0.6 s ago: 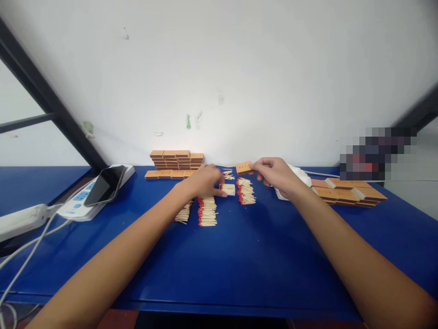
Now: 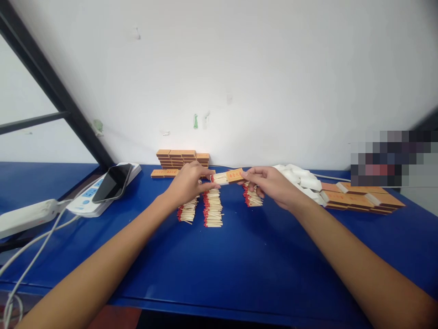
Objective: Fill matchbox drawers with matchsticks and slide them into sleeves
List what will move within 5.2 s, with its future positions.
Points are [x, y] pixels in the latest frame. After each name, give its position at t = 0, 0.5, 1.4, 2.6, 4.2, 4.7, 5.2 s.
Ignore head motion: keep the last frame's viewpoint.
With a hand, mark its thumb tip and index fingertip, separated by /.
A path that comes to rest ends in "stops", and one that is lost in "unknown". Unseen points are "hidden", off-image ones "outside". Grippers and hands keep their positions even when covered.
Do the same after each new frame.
orange matchbox sleeve: [235, 175] [224, 180] [200, 171] hidden [157, 171] stops
left hand: [217, 185]/[215, 177] [216, 190]/[214, 179] [200, 180]/[197, 166] [174, 165]/[174, 168] unknown
right hand: [240, 174]/[245, 183] [229, 179]/[233, 187] [231, 177]/[228, 170] [257, 165]/[261, 172] [283, 177]/[289, 178] [267, 173]/[270, 175] [243, 184]/[245, 188]

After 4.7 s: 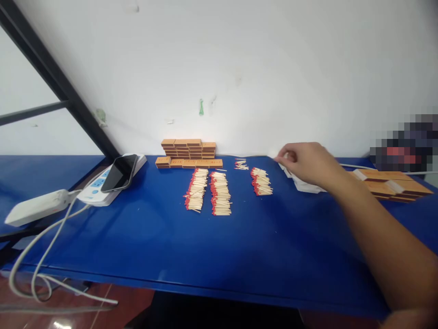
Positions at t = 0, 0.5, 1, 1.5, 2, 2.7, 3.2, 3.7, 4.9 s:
white matchbox drawer: hidden [246, 163] [214, 153] [208, 151] [213, 160] [216, 166] [222, 167] [216, 165] [216, 166]
right hand: [279, 158]/[282, 160] [254, 169]/[255, 173] [224, 156]/[221, 159] [226, 167]/[228, 170] [246, 167]/[246, 170] [241, 162]/[241, 165] [235, 162]/[234, 167] [247, 165]/[248, 167] [246, 163]/[247, 168]

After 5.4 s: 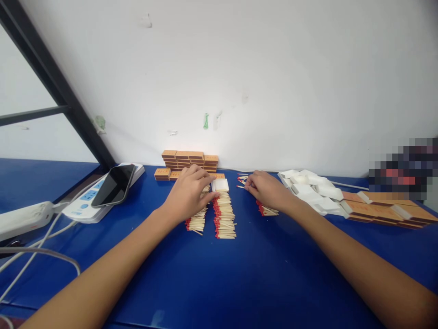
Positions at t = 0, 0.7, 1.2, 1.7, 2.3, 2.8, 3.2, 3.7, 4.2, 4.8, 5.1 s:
white matchbox drawer: [220, 185] [223, 187] [221, 185] [222, 187] [228, 188] [228, 191] [220, 184] [220, 185] [223, 188] stops
red-tipped matchstick: [242, 187] [225, 189] hidden hidden hidden hidden hidden hidden hidden hidden hidden
red-tipped matchstick: hidden hidden [242, 183] [236, 183] [229, 188] hidden hidden hidden hidden hidden hidden
red-tipped matchstick: hidden hidden hidden hidden hidden hidden hidden [246, 183] [234, 185] hidden hidden
left hand: [218, 193]/[217, 180] [223, 194]/[221, 183] [218, 193]/[216, 182] [218, 195]/[217, 182] [226, 198]/[226, 185] [227, 200]/[226, 187] [218, 192]/[215, 182] [219, 193]/[215, 182] [221, 196]/[220, 185] stops
right hand: [248, 185]/[249, 190] [234, 185]/[232, 190] [248, 183]/[249, 188] [243, 182]/[243, 186] [235, 186]/[235, 189] [235, 189]/[235, 193] [250, 182]/[247, 179] [250, 181]/[249, 185] [237, 184]/[239, 187] [248, 177]/[248, 179] [249, 181]/[248, 183]

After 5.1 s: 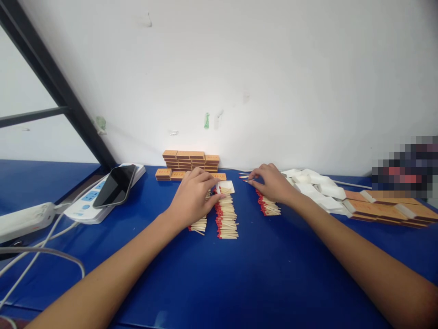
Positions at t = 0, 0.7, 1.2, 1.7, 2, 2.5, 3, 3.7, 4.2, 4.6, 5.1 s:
red-tipped matchstick: hidden [247, 184] [245, 181] [229, 186] hidden hidden hidden hidden hidden hidden hidden
red-tipped matchstick: hidden hidden hidden hidden hidden hidden hidden [242, 174] [240, 176] [222, 179] hidden
right hand: [251, 181]/[250, 182] [250, 180]/[251, 185] [248, 179]/[249, 183] [236, 180]/[235, 184] [247, 175]/[247, 177] [244, 177]/[244, 178] [244, 176]/[245, 179] [240, 168]/[239, 171] [242, 173]/[244, 177] [225, 178]/[227, 182] [257, 185]/[261, 189]

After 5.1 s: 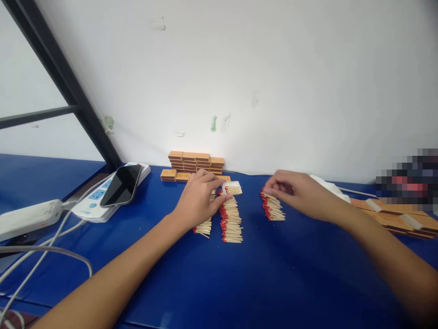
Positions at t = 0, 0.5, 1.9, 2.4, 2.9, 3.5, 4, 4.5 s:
white matchbox drawer: [232, 188] [252, 210] [252, 210] [250, 209] [250, 211] [250, 211] [255, 215] [253, 212]
red-tipped matchstick: hidden hidden hidden hidden [274, 222] [274, 223] [256, 214] hidden
left hand: [231, 197]/[228, 184] [248, 221]/[249, 202] [249, 220]/[249, 202] [248, 219]/[248, 202] [248, 220]/[249, 203] [248, 221]/[249, 204] [253, 226]/[254, 207] [250, 222]/[251, 205]
right hand: [264, 190]/[267, 194] [279, 215]/[283, 220] [283, 214]/[285, 218] [283, 218]/[285, 223] [281, 223]/[283, 225] [279, 221]/[282, 227] [264, 213]/[264, 218] [284, 214]/[286, 219]

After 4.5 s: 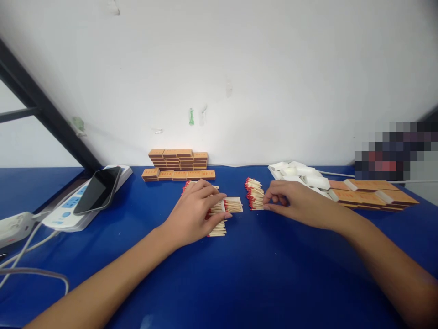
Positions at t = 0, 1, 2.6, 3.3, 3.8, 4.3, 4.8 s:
red-tipped matchstick: hidden hidden hidden [257, 208] [239, 203] hidden hidden
right hand: [265, 204]/[267, 208] [256, 201]/[262, 207] [283, 200]/[271, 198] [263, 206]/[262, 212] [249, 202]/[248, 207] [269, 195]/[268, 199] [267, 204]/[268, 209]

